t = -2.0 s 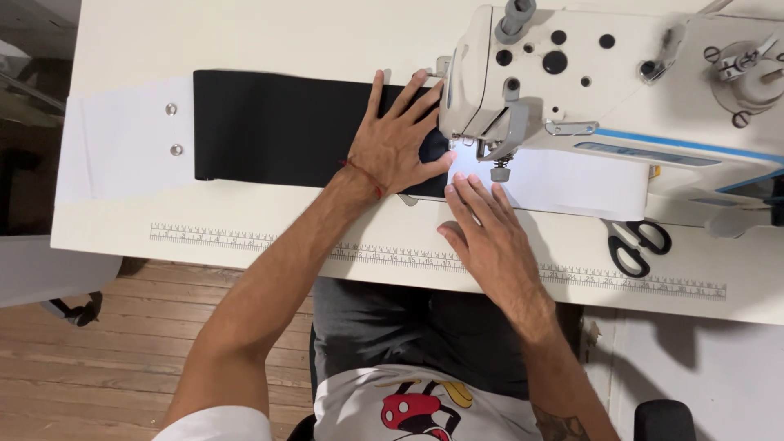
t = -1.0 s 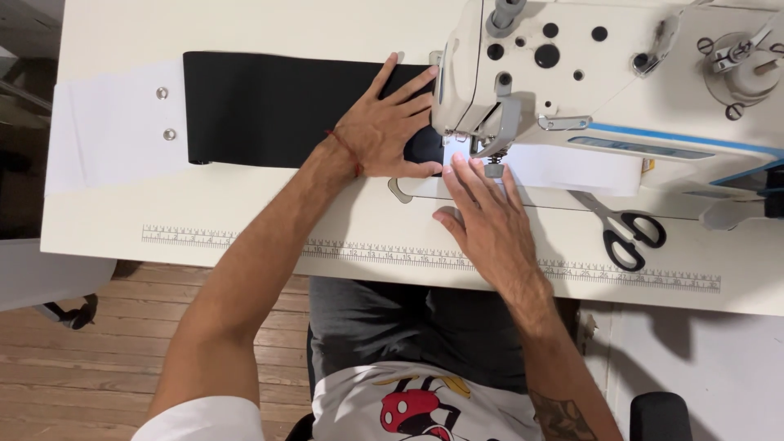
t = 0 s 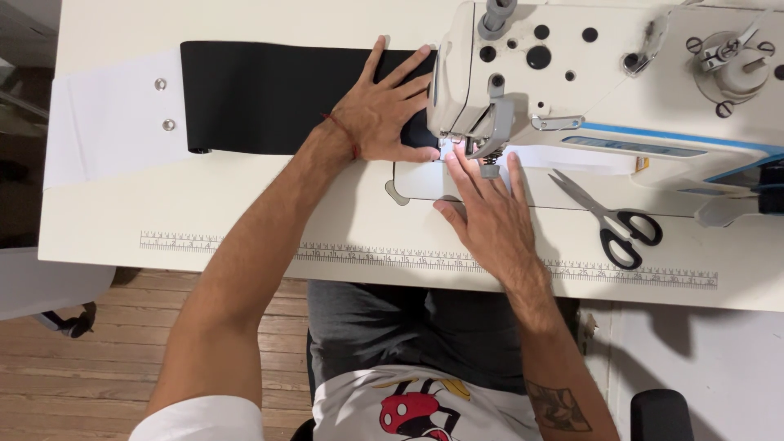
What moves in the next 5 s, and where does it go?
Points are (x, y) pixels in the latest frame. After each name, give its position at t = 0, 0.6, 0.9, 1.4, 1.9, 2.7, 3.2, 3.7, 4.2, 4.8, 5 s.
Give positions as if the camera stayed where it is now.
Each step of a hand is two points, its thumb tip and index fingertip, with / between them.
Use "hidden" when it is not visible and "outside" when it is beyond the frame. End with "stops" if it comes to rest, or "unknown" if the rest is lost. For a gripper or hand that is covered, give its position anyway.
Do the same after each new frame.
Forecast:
black and white fabric strip with eyelets: (314, 99) (312, 87) (310, 84) (307, 79) (307, 83) (301, 67) (279, 155) (276, 179) (278, 187) (263, 188) (264, 196)
black-handled scissors: (605, 214) (605, 214) (605, 214) (605, 214) (605, 214) (573, 230) (371, 219) (372, 175) (333, 231) (290, 217) (309, 223)
left hand: (437, 157)/(418, 110) (434, 145)/(426, 93) (435, 138)/(436, 76) (430, 140)/(448, 65) (429, 136)/(448, 62) (431, 44)/(436, 26) (264, 49)/(251, 37) (229, 120)/(236, 121) (225, 167)/(220, 171) (188, 189)/(191, 178) (185, 187)/(183, 180)
right hand: (432, 204)/(447, 153) (438, 199)/(454, 149) (597, 212)/(622, 188) (660, 236)/(694, 213) (662, 260)/(691, 242) (577, 258)/(597, 226) (387, 239)/(348, 238) (389, 181)/(355, 189) (381, 237)/(337, 252) (322, 219)/(309, 234) (346, 224)/(325, 234)

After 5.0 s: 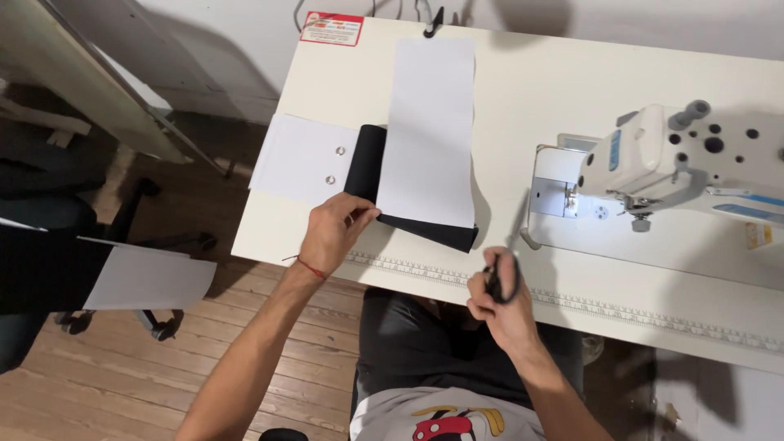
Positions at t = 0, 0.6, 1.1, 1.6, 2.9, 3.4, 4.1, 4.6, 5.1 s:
black and white fabric strip with eyelets: (416, 228) (413, 228) (413, 234) (409, 233) (372, 99) (378, 247) (461, 235) (452, 232) (451, 234)
black-handled scissors: (511, 245) (378, 255) (367, 230) (558, 281) (757, 276) stops
left hand: (376, 212)/(374, 206) (350, 211)/(347, 208) (348, 218)/(348, 217) (169, 306)/(178, 298) unknown
right hand: (510, 255)/(483, 263) (392, 268)/(378, 294) (373, 239)/(367, 259) (567, 314)/(554, 282) (342, 290)/(408, 189) (677, 296)/(696, 280) (616, 234)/(630, 226) (604, 243)/(628, 228) (564, 292)/(576, 256)

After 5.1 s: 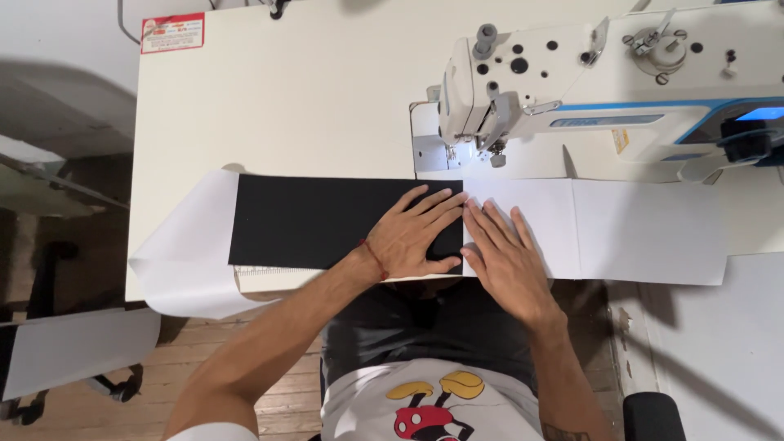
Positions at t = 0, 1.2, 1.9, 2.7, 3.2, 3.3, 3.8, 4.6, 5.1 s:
left hand: (462, 263)/(464, 210) (451, 186)/(437, 155) (436, 162)/(430, 163) (479, 215)/(472, 193) (459, 221)/(463, 181) (458, 221)/(463, 183) (466, 219)/(461, 171) stops
right hand: (460, 250)/(464, 212) (454, 236)/(456, 196) (457, 236)/(460, 196) (456, 234)/(462, 199) (460, 236)/(456, 198) (461, 236)/(454, 205) (458, 237)/(455, 201) (458, 232)/(455, 199) (457, 230)/(455, 199)

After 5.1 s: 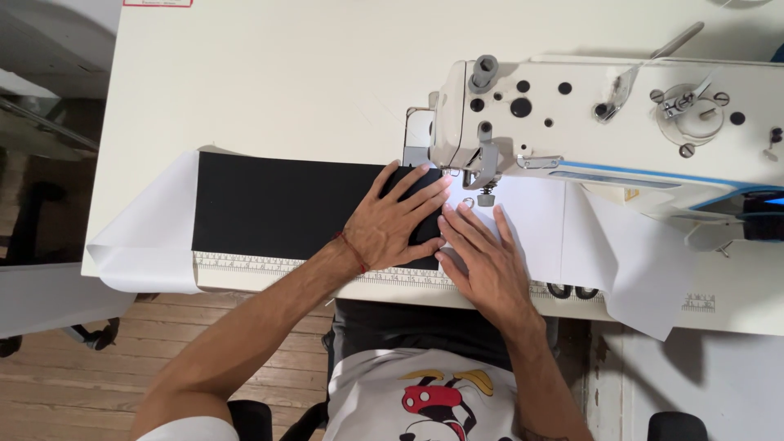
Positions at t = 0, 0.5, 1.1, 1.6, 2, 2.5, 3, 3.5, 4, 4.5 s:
black and white fabric strip with eyelets: (318, 209) (319, 209) (317, 208) (317, 211) (317, 211) (322, 203) (322, 193) (322, 183) (324, 173) (325, 162)
left hand: (446, 239)/(453, 192) (447, 238)/(452, 191) (446, 238)/(448, 189) (443, 242)/(445, 193) (443, 240)/(446, 191) (446, 233)/(449, 186) (447, 226)/(449, 184) (443, 216)/(438, 182) (442, 204)/(433, 163) (445, 195)/(433, 157)
right hand: (435, 255)/(438, 220) (496, 183)/(491, 179) (650, 236)/(698, 214) (639, 227)/(650, 218) (604, 233)/(634, 213) (438, 243)/(441, 210) (439, 236)/(445, 202) (442, 229)/(448, 194) (445, 219)/(451, 185) (451, 215)/(447, 184)

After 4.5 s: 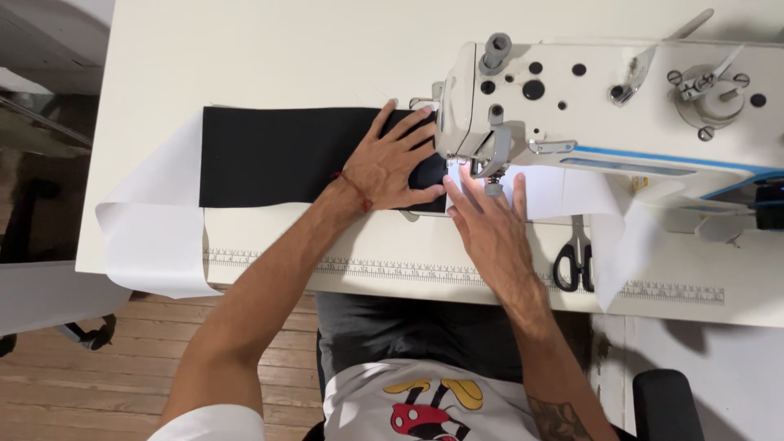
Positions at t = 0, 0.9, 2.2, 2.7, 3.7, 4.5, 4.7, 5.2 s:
black and white fabric strip with eyelets: (322, 157) (323, 148) (327, 136) (329, 128) (329, 114) (321, 111) stops
left hand: (444, 190)/(433, 152) (449, 196)/(449, 137) (441, 185)/(447, 135) (441, 179)/(441, 133) (443, 163)/(446, 108) (430, 159)/(452, 97) (431, 159)/(450, 102) (431, 159)/(444, 104)
right hand: (451, 210)/(447, 179) (450, 209)/(449, 176) (457, 216)/(449, 188) (455, 211)/(450, 177) (458, 200)/(456, 166) (633, 252)/(694, 221) (635, 253)/(693, 223) (626, 253)/(667, 225)

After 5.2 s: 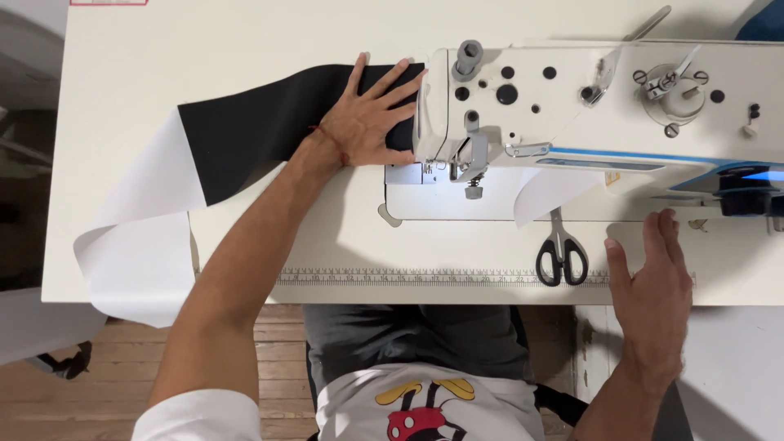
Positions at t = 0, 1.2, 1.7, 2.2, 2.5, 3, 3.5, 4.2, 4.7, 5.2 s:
black and white fabric strip with eyelets: (301, 116) (309, 121) (303, 139) (236, 225) (246, 234) (249, 243) (251, 249) (205, 280) (196, 290) (189, 295)
black-handled scissors: (557, 233) (571, 240) (567, 244) (447, 284) (311, 213) (344, 176) (281, 190) (183, 203) (175, 204) (183, 199)
left hand: (417, 160)/(426, 105) (429, 111)/(423, 72) (410, 72)/(410, 69) (186, 94)/(189, 109) (195, 112)/(201, 120) (224, 124)/(230, 126) (175, 131)/(182, 142) (141, 137)/(150, 149) (141, 154)/(145, 164) (21, 222)/(38, 228)
right hand: (614, 243)/(650, 214) (564, 274)/(588, 249) (569, 278)/(609, 253) (449, 311)/(425, 306) (311, 201)/(300, 275) (350, 175)/(325, 190) (287, 177)/(273, 212) (186, 198)/(181, 236) (179, 199)/(176, 235) (180, 202)/(180, 231)

